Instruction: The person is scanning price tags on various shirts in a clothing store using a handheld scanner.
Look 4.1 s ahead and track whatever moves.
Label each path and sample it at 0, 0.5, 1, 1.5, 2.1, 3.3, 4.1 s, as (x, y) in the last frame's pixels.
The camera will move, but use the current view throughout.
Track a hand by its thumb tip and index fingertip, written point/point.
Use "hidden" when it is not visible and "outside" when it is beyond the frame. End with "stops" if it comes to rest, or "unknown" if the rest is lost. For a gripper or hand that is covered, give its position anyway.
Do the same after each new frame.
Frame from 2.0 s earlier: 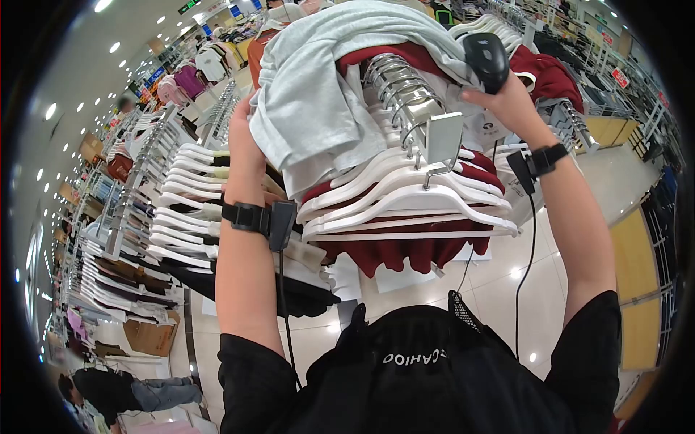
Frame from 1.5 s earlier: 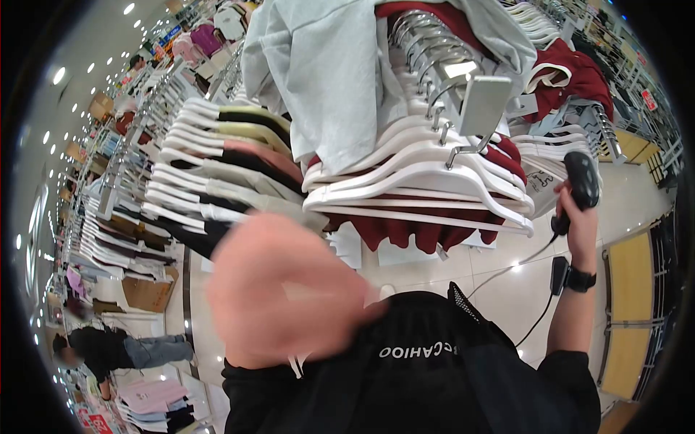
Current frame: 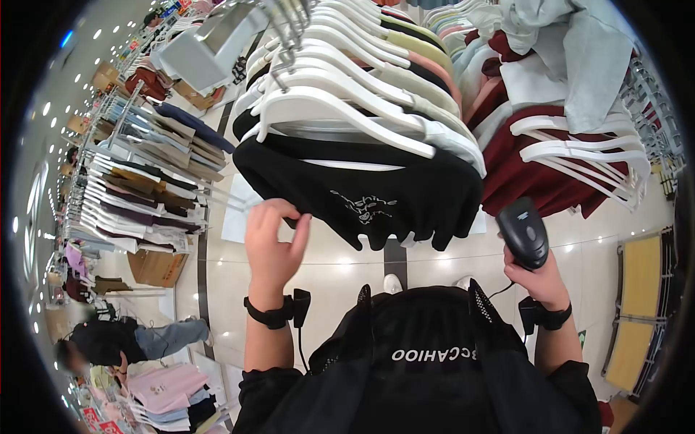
black handheld barcode scanner: (523, 232) (535, 228) (475, 260) (508, 201) (514, 177) (536, 197) (541, 193)
black T-shirt with white script: (358, 197) (358, 197) (324, 201) (345, 200) (343, 198) (355, 208) (351, 200)
left hand: (312, 218)/(301, 217) (274, 182)/(262, 182) (270, 170)/(258, 170) (262, 150)/(257, 134) (236, 155)/(245, 152) (250, 157)/(261, 153) (245, 152)/(255, 151)
right hand: (506, 267)/(507, 242) (502, 249)/(506, 224) (440, 271)/(441, 246) (468, 200)/(485, 181) (476, 190)/(497, 178) (495, 205)/(518, 188) (504, 202)/(520, 172)

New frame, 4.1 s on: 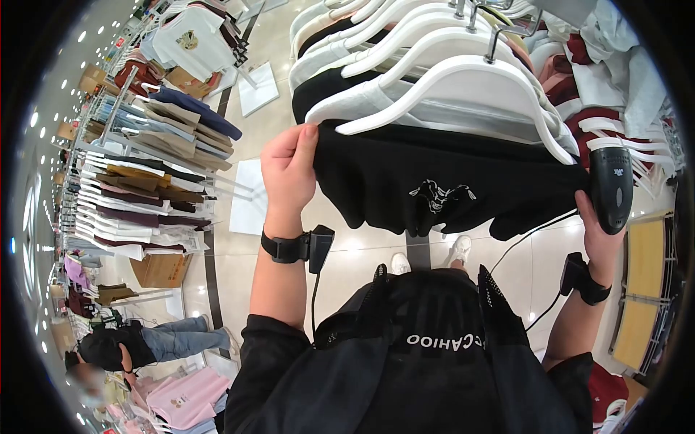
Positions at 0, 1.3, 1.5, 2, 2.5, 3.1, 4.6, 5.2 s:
black handheld barcode scanner: (611, 189) (511, 239) (499, 250) (565, 228) (532, 222) (470, 228) (447, 199) (443, 178)
black T-shirt with white script: (440, 187) (437, 246) (439, 243) (485, 235) (477, 236) (413, 218) (349, 193) (370, 216)
left hand: (313, 127)/(323, 126) (435, 212)/(438, 225) (434, 204)/(444, 221) (496, 257)/(485, 218) (493, 253)/(479, 237) (425, 213)/(401, 145) (339, 183)/(371, 157) (378, 278)/(390, 218)
right hand: (582, 194)/(594, 168) (482, 259)/(493, 224) (477, 270)/(486, 240) (509, 263)/(525, 229) (486, 259)/(485, 213) (469, 265)/(448, 230) (423, 232)/(425, 199) (422, 212)/(423, 186)

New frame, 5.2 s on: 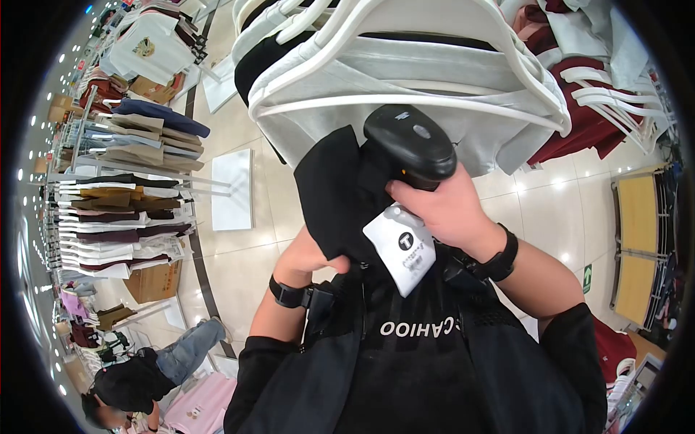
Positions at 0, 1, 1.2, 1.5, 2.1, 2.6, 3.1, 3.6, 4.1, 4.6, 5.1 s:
black handheld barcode scanner: (410, 143) (415, 151) (418, 176) (432, 204) (407, 199) (410, 194) (401, 187) (416, 185) (485, 212) (497, 167) (548, 225)
black T-shirt with white script: (339, 195) (326, 182) (314, 176) (311, 174) (307, 168) (308, 165) (327, 173) (381, 214) (387, 232) (441, 233) (423, 239)
left hand: (354, 263)/(359, 195) (343, 213)/(330, 188) (339, 199)/(323, 177) (333, 194)/(320, 177) (324, 184)/(309, 166) (324, 185)/(310, 167) (351, 207)/(336, 185) (390, 260)/(381, 199) (353, 267)/(365, 210) (439, 285)/(460, 198) (373, 254)/(363, 176)
right hand: (392, 184)/(390, 155) (411, 184)/(411, 171) (430, 214)/(431, 206) (435, 236)/(435, 233) (411, 226)/(417, 232) (427, 212)/(428, 187) (415, 210)/(415, 180) (418, 230)/(413, 167) (479, 236)/(474, 193) (433, 237)/(424, 174) (515, 269)/(508, 222)

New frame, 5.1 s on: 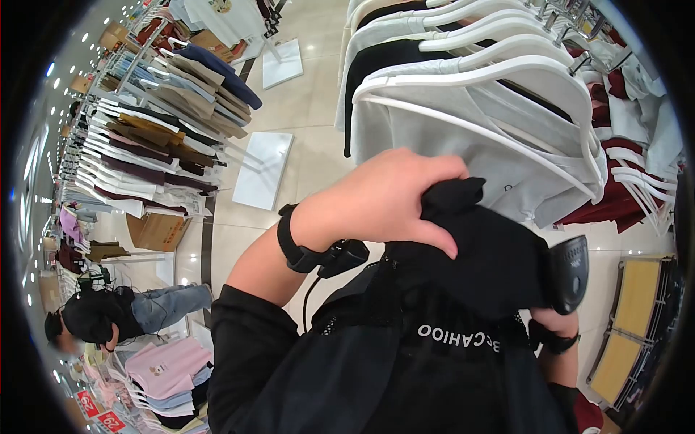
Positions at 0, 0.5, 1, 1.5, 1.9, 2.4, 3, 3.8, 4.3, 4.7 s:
black handheld barcode scanner: (568, 273) (520, 280) (591, 281) hidden hidden hidden (544, 269) (481, 235) (497, 246) (501, 226)
black T-shirt with white script: (483, 255) (458, 292) (517, 275) hidden hidden outside outside stops
left hand: (449, 256)/(456, 188) (396, 308)/(435, 273) (431, 269)/(466, 240) unknown
right hand: (532, 306)/(538, 263) (514, 341)/(507, 281) (584, 316)/(592, 270) unknown

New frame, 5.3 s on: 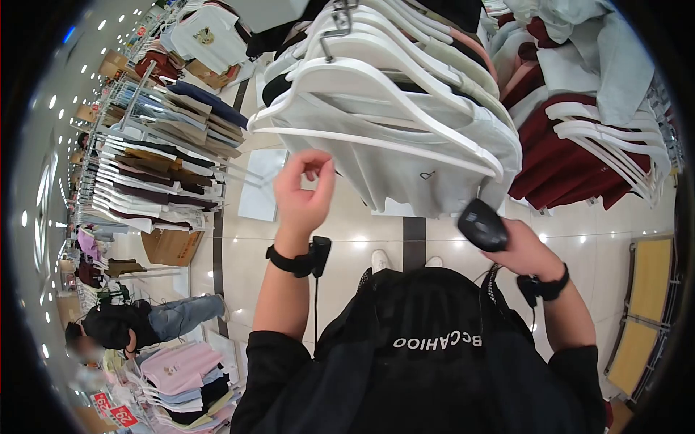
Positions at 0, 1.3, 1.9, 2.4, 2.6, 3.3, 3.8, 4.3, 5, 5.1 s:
black handheld barcode scanner: (482, 226) (543, 141) (537, 136) (559, 149) (560, 151) (558, 153) (546, 190) (478, 266) (398, 207) (409, 212)
light gray T-shirt with small logo: (391, 163) (365, 152) (376, 145) (368, 161) (373, 169) (398, 177) (403, 190) (385, 242) (336, 218) (332, 209)
left hand: (331, 160)/(327, 157) (293, 115)/(272, 89) (287, 113)/(276, 98) (271, 124)/(278, 117) (280, 144)/(288, 142) (313, 169)/(322, 173) (317, 171)/(325, 178) (354, 212)/(355, 208) (366, 269)/(346, 196) (355, 249)/(330, 203)
right hand: (486, 252)/(485, 230) (508, 146)/(521, 134) (503, 146)/(513, 131) (522, 154)/(533, 131) (523, 153)/(535, 133) (521, 158)/(532, 136) (518, 194)/(526, 184) (445, 279)/(451, 256) (360, 248)/(361, 202) (373, 250)/(368, 204)

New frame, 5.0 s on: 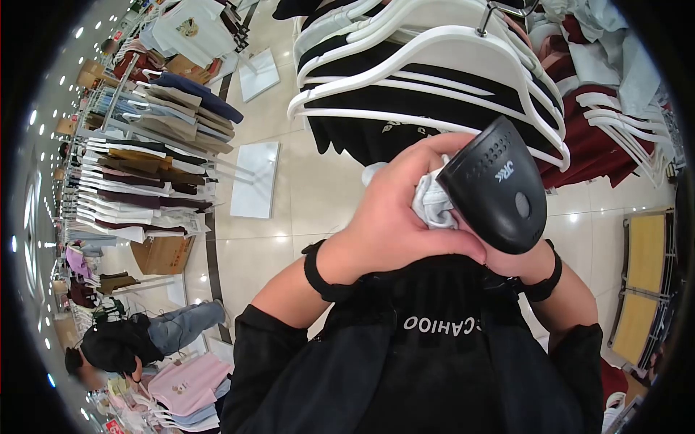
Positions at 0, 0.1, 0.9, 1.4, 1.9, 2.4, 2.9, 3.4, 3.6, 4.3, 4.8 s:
black handheld barcode scanner: (496, 187) (505, 192) (469, 207) (451, 182) (493, 180) (437, 202) (450, 189) (449, 166) (423, 134) (430, 171) (452, 182)
light gray T-shirt with small logo: (434, 201) (426, 191) (375, 221) (368, 197) (344, 209) (346, 200) (352, 206) (356, 187) (354, 177) (347, 187) (322, 215)
left hand: (473, 256)/(460, 173) (460, 235)/(432, 183) (283, 118)/(262, 105) (427, 262)/(423, 173) (266, 184)/(329, 143) (271, 170)/(337, 139) (307, 191)/(352, 160) (361, 201)/(355, 158) (400, 240)/(387, 164) (351, 184)/(356, 157) (286, 222)/(313, 150)
right hand: (453, 234)/(453, 182) (464, 235)/(459, 184) (462, 247)/(432, 213) (434, 249)/(427, 172) (473, 225)/(473, 175) (427, 252)/(418, 195) (427, 241)/(421, 170) (420, 212)/(422, 163) (401, 181)/(407, 135) (425, 208)/(422, 168) (437, 221)/(435, 178)

